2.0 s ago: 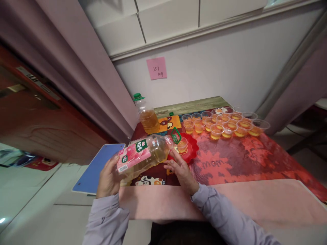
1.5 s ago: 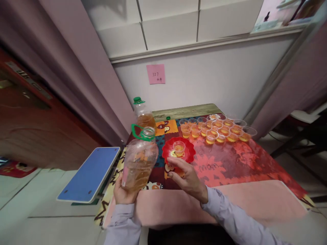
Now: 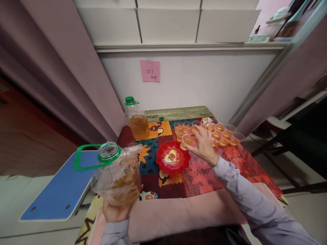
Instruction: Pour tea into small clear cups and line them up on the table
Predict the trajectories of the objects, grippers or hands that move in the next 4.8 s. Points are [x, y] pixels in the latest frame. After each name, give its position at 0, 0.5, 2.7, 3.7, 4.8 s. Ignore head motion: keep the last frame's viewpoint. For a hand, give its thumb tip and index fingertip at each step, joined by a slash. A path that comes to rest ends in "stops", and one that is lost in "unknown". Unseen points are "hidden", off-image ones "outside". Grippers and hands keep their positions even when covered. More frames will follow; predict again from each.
small clear plastic cup: [188, 142] [196, 143] stops
stack of clear plastic cups: [133, 150] [133, 150] [127, 150] [143, 143] [160, 134]
right hand: [184, 145]/[189, 138] [193, 145]/[197, 138] [131, 154]/[123, 144] [145, 142]/[144, 145] [159, 137]/[160, 130]

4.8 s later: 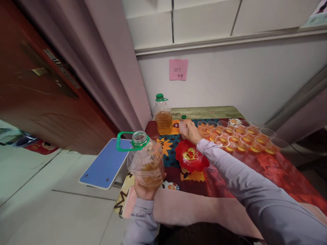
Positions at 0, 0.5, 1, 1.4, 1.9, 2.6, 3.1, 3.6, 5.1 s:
large tea bottle with pink label: [147, 162] [147, 162] [147, 161] [147, 161] [146, 160] [152, 164] [157, 168] [159, 164] [163, 158]
small clear plastic cup: hidden hidden hidden [185, 119] [193, 149] stops
right hand: [182, 132]/[183, 125] [185, 131]/[184, 128] [185, 130]/[184, 130] [187, 122]/[185, 123] [195, 152]/[193, 153] [184, 162]/[183, 149] [182, 168]/[181, 151] [183, 166]/[181, 152] [186, 161]/[183, 150]

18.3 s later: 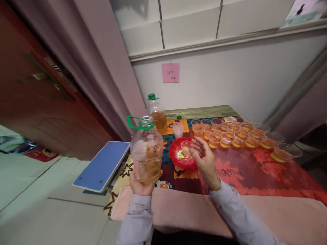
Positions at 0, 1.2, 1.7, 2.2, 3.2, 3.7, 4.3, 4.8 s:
large tea bottle with pink label: hidden [147, 155] [148, 153] [149, 153] [151, 150] stops
right hand: [190, 148]/[194, 138] [176, 160]/[174, 148] [176, 160]/[174, 147] [176, 159]/[174, 147] stops

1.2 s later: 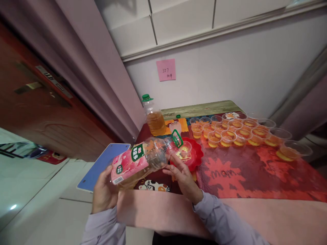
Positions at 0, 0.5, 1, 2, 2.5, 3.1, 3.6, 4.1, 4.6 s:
large tea bottle with pink label: [142, 160] [143, 159] [143, 158] [145, 155] stops
left hand: [115, 164]/[119, 160] [117, 161]/[120, 158] [117, 159]/[120, 156] [119, 154]/[121, 153] [121, 153]/[122, 152] stops

